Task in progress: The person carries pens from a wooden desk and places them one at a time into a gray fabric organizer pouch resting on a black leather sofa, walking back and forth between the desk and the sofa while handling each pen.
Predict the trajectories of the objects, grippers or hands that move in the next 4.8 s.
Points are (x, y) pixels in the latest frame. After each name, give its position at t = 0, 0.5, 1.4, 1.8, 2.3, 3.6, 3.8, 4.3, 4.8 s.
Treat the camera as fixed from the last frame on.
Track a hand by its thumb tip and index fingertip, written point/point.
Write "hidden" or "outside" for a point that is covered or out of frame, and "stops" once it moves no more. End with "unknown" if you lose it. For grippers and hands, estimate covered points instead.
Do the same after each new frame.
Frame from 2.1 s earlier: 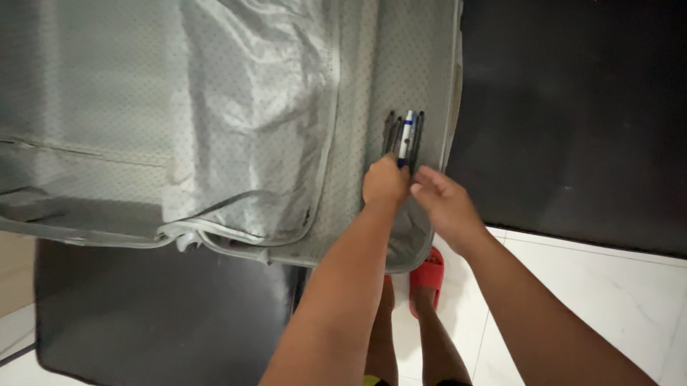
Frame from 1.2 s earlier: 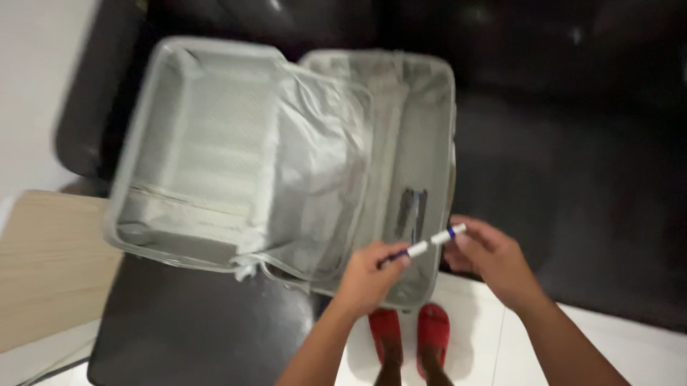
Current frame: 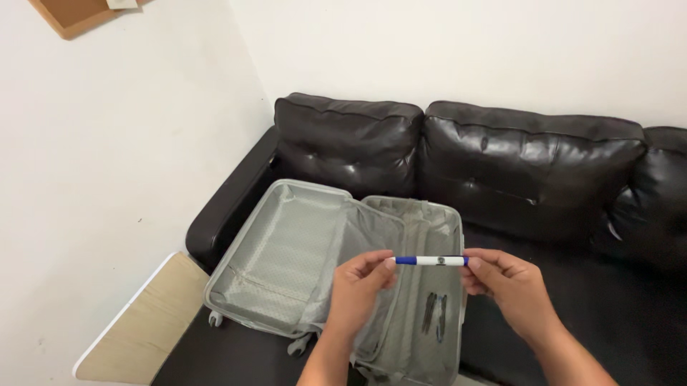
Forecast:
white and blue pen: (430, 261) (445, 259) (382, 301) outside outside hidden hidden hidden hidden
left hand: (390, 262)/(393, 255) (407, 278)/(410, 273) (363, 313)/(346, 298) outside outside unknown
right hand: (477, 261)/(464, 255) (481, 249)/(466, 244) (387, 289)/(379, 303) (371, 359)/(366, 375) outside unknown

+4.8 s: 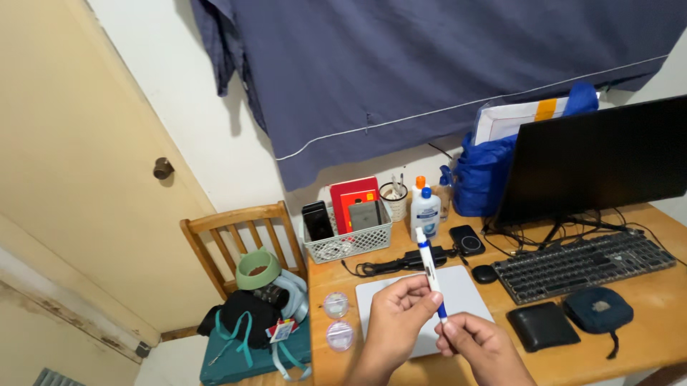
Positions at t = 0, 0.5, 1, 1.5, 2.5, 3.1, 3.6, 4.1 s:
white and blue pen: (432, 274) (460, 215) (444, 202) (410, 170) (410, 194) (406, 188) stops
left hand: (437, 298)/(437, 284) (476, 231)/(475, 223) (450, 182)/(447, 180) (408, 156)/(405, 155) (409, 189)/(408, 189) (408, 188)/(404, 190) (411, 216)/(404, 211) (410, 247)/(393, 233)
right hand: (449, 326)/(440, 333) (478, 253)/(467, 260) (463, 232)/(459, 237) (440, 209)/(435, 207) (459, 260)/(459, 256) (462, 262)/(459, 255) (463, 233)/(457, 231) (467, 233)/(457, 226)

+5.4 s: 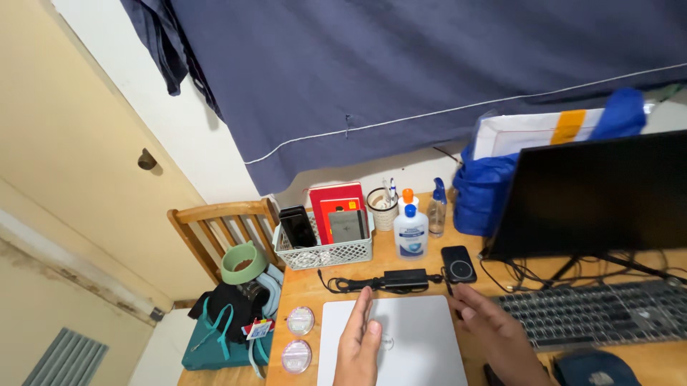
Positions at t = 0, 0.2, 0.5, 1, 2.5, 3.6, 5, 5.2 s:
left hand: (375, 322)/(366, 292) (370, 343)/(362, 307) outside/(326, 369) outside outside unknown
right hand: (467, 311)/(459, 289) (474, 335)/(467, 310) outside outside outside unknown

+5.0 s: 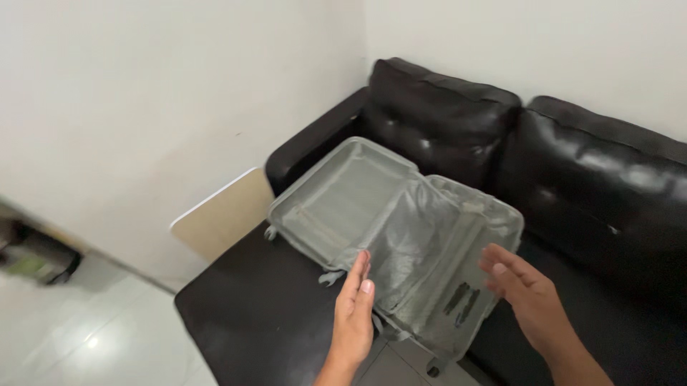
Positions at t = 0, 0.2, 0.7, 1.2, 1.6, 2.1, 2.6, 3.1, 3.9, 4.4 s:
slim black pen: (455, 298) (455, 298) (455, 298) (455, 298) (455, 298) (455, 298) (455, 298) (462, 275) (427, 264) (443, 287)
left hand: (368, 281)/(363, 253) (380, 272)/(379, 247) (401, 285)/(405, 265) (409, 317)/(411, 293) (429, 328)/(423, 308) (445, 354)/(439, 346) (446, 350)/(443, 350) (452, 357)/(443, 354) (434, 335)/(432, 335) (417, 305)/(421, 307)
right hand: (500, 266)/(491, 251) (516, 274)/(510, 260) (536, 313)/(534, 297) (526, 344)/(522, 325) (506, 353)/(506, 335) (480, 380)/(484, 364) (454, 385)/(451, 369) (448, 385)/(447, 369) (456, 359)/(456, 355) (493, 326)/(490, 329)

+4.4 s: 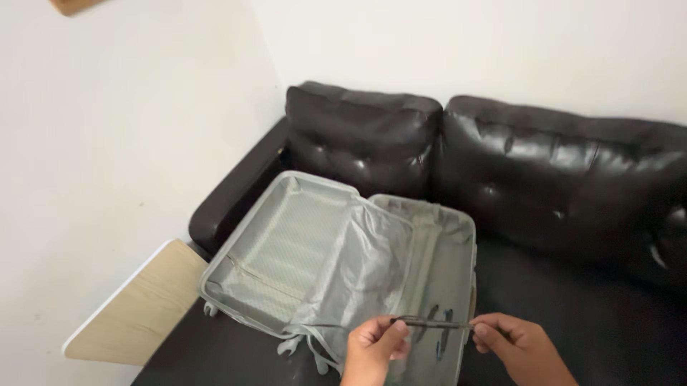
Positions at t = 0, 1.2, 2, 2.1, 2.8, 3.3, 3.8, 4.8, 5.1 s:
slim black pen: (433, 323) (456, 281) (440, 273) (441, 272) (452, 298) (437, 301) (423, 290) (356, 319) outside
left hand: (400, 324)/(405, 325) (394, 277)/(395, 264) (439, 274)/(433, 258) (439, 275)/(435, 261) (423, 305)/(428, 288) (411, 299)/(408, 284) (381, 285)/(381, 273) (305, 342)/(298, 326) outside
right hand: (476, 323)/(473, 327) (495, 266)/(484, 272) (447, 303)/(440, 303) (444, 306)/(439, 304) (477, 277)/(460, 255) (476, 274)/(464, 265) (474, 272)/(465, 260) (392, 269)/(379, 256) (374, 305)/(357, 295)

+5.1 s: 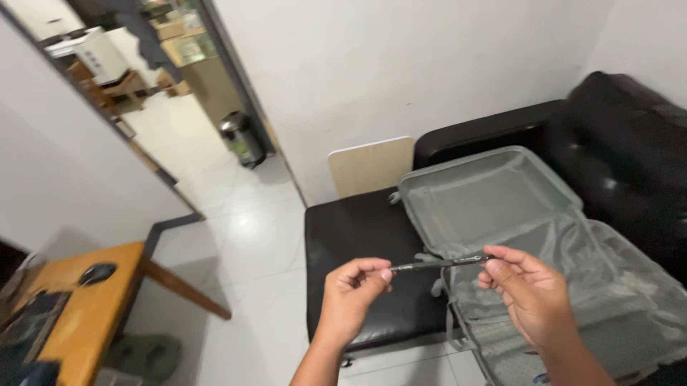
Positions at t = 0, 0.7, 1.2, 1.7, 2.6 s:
slim black pen: (438, 264) (348, 343) outside outside outside
left hand: (387, 275)/(388, 267) (330, 362)/(341, 358) outside outside outside
right hand: (497, 266)/(487, 250) (372, 292)/(359, 279) (238, 381)/(229, 359) outside outside

